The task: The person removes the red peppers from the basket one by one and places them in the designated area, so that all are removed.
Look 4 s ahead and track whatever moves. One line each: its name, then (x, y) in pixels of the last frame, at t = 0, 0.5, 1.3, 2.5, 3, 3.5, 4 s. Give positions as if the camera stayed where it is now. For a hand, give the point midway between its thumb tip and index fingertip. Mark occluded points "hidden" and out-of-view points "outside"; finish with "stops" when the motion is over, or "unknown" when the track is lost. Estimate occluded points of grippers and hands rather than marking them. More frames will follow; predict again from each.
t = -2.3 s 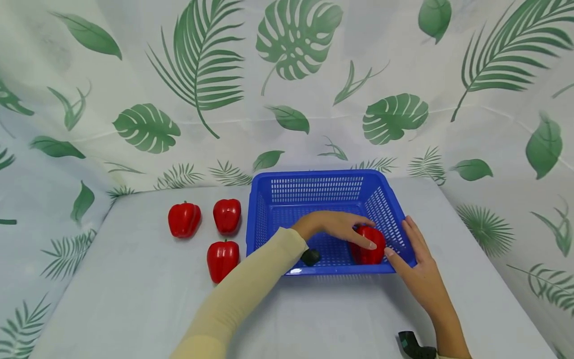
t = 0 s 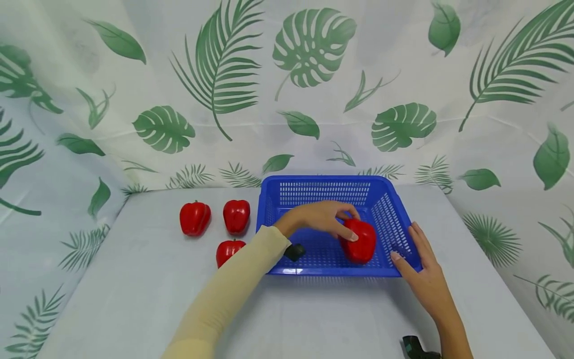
red bell pepper: (359, 241) (343, 232) (311, 222) (255, 220) (225, 222) (198, 236) (181, 255)
left hand: (367, 232) (351, 223) (318, 211) (262, 207) (232, 210) (204, 222) (185, 240)

